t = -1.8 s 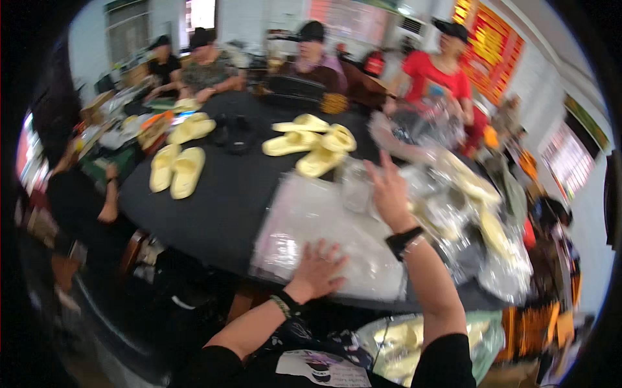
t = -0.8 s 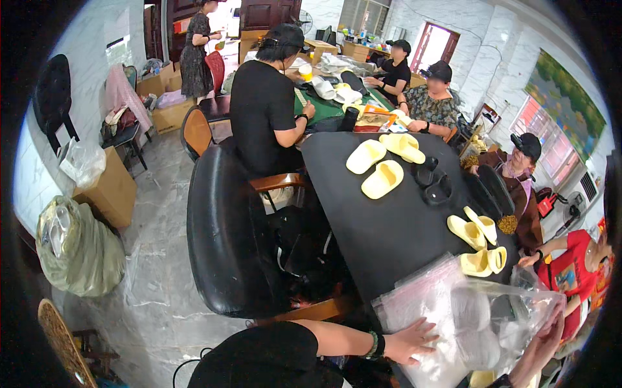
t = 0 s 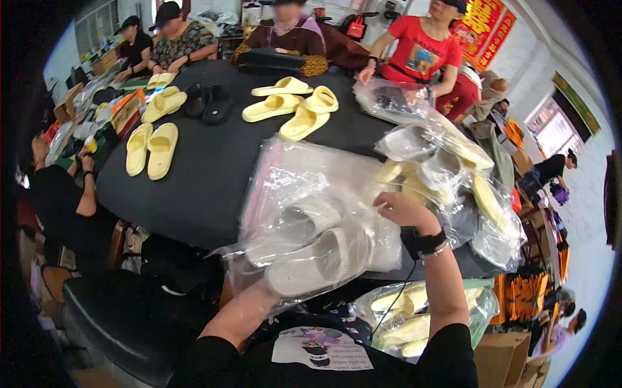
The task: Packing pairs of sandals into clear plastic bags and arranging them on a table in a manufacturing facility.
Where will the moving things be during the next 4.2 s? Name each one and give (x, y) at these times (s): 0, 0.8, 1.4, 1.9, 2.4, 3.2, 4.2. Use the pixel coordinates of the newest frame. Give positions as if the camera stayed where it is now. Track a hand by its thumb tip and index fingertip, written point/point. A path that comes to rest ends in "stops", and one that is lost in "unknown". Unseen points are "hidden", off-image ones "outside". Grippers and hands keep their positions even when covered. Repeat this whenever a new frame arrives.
pair of light grey sandals: (306, 244) (312, 249) (355, 206) (350, 208) (339, 218) (348, 208) (348, 208)
clear plastic bag: (301, 246) (301, 252) (344, 205) (341, 204) (333, 209) stops
left hand: (336, 284)/(352, 273) (342, 248)/(353, 241) (337, 253)/(329, 236) (333, 250)/(329, 238) (287, 215)/(275, 217) (300, 159)/(305, 152) (281, 175)/(282, 165)
right hand: (378, 209)/(376, 203) (350, 213)/(356, 221) (405, 203)/(403, 209) (380, 216)/(397, 209) (392, 213)/(399, 201) (394, 216)/(398, 205) (375, 246)/(383, 193)

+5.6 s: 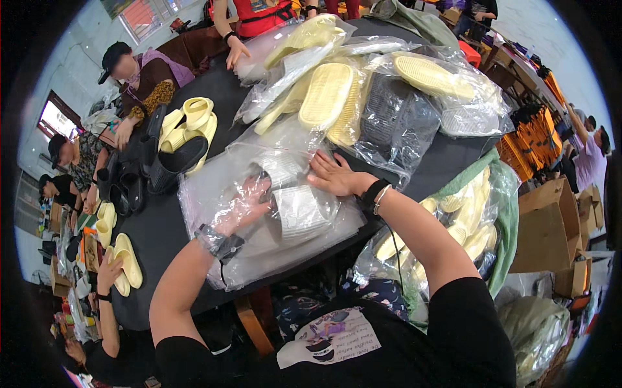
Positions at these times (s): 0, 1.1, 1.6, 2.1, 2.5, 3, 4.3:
pair of light grey sandals: (291, 192) (216, 222) (144, 236) (254, 224) (211, 232) (165, 272) hidden
clear plastic bag: (282, 199) (263, 207) (263, 207) hidden hidden hidden hidden
left hand: (268, 206)/(267, 178) (210, 227)/(212, 217) (136, 243)/(135, 241) (245, 215)/(241, 209) (202, 220)/(197, 221) (146, 273)/(150, 280) (219, 386)/(214, 360)

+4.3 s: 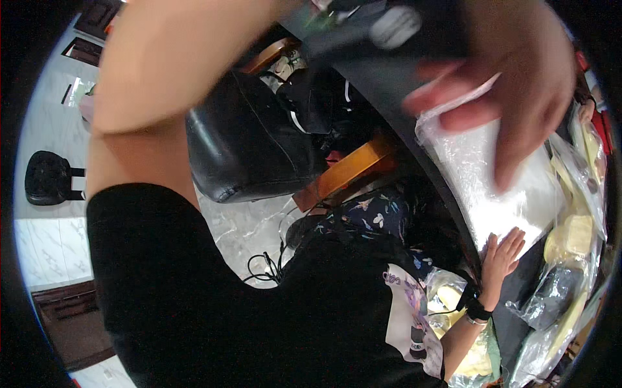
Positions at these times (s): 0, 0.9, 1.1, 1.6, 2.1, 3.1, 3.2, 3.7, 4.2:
left hand: (415, 223)/(446, 198) (465, 153)/(468, 136) (468, 151)/(468, 134) (453, 163)/(445, 129) (439, 128)/(445, 67) (468, 49)/(465, 31) (478, 88)/(476, 76) (476, 177)/(495, 160) (461, 184)/(477, 162)

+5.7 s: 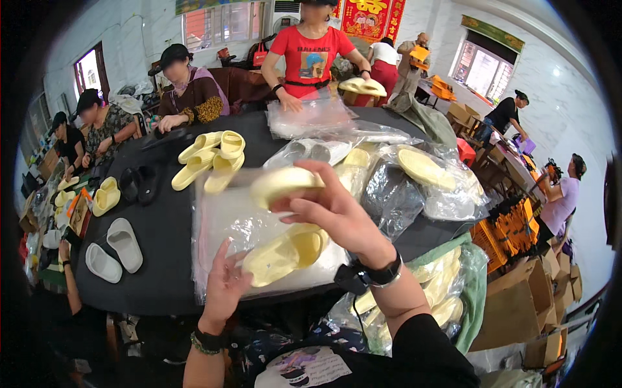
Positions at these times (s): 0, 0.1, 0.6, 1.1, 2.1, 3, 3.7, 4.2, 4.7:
pair of yellow sandals: (287, 225) (280, 228) (268, 233) stops
clear plastic bag: (264, 225) (261, 229) (260, 237) stops
left hand: (252, 279)/(231, 241) (229, 265)/(219, 245) (200, 271)/(184, 260) (208, 261)/(195, 243) (301, 277)/(307, 253) (214, 215)/(198, 210) (200, 199)/(192, 189) (195, 208)/(187, 198) (215, 255)/(220, 236)
right hand: (297, 203)/(296, 161) (278, 200)/(291, 148) (317, 235)/(326, 225) (330, 241)/(334, 225) (307, 203)/(313, 185) (297, 215)/(304, 197) (299, 213)/(308, 198) (302, 213)/(311, 193) (308, 224)/(314, 206)

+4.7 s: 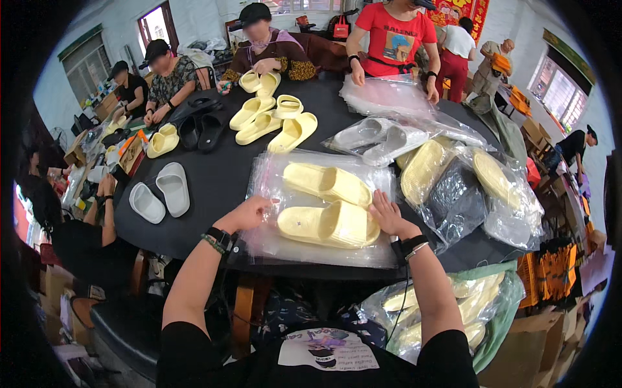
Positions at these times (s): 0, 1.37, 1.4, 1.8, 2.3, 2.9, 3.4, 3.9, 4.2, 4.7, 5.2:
pair of yellow sandals: (328, 205) (328, 205) (328, 205) (328, 205) (328, 210) (293, 205) (199, 158) (336, 214) (322, 214) (288, 199) (290, 198)
left hand: (266, 217)/(275, 200) (279, 211)/(286, 196) (280, 214)/(287, 198) (286, 209)/(309, 186) (328, 216)/(342, 191) (284, 202)/(289, 194) (184, 158)/(178, 159) (343, 210)/(336, 207) (328, 209)/(317, 208) (287, 193)/(276, 196) (290, 192)/(279, 195)
right hand: (368, 209)/(378, 191) (384, 216)/(381, 199) (382, 217)/(380, 198) (376, 218)/(378, 200) (371, 217)/(373, 200) (374, 216)/(375, 200) (364, 218)/(373, 200) (365, 237)/(370, 206) (362, 239)/(378, 199) (362, 237)/(378, 200) (358, 268)/(373, 239)

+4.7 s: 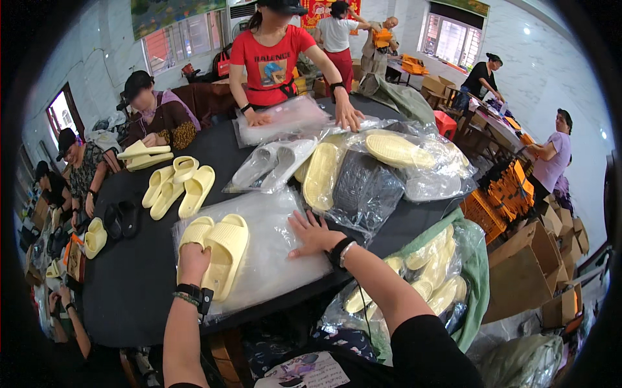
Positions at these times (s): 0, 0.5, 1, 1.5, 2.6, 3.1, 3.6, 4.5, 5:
pair of yellow sandals: (216, 252) (217, 251) (219, 250) (229, 260) (106, 268) stops
bagged pair of light grey sandals: (273, 165) (273, 165) (273, 165) (273, 165) (273, 165) (273, 165) (273, 165) (226, 253) (246, 242)
left hand: (209, 249)/(201, 255) (211, 247)/(203, 254) (212, 248)/(203, 254) (220, 257)/(213, 257) (261, 280)/(249, 260) (264, 278)/(250, 259) (264, 275)/(250, 256) (257, 287)/(245, 263) (244, 270)/(254, 259)
right hand: (290, 260)/(292, 220) (300, 290)/(302, 257) (285, 277)/(288, 248) (294, 276)/(297, 245) (289, 278)/(291, 247) (293, 208)/(281, 189) (279, 129)/(282, 112) (259, 225)/(253, 216) (305, 227)/(307, 209)

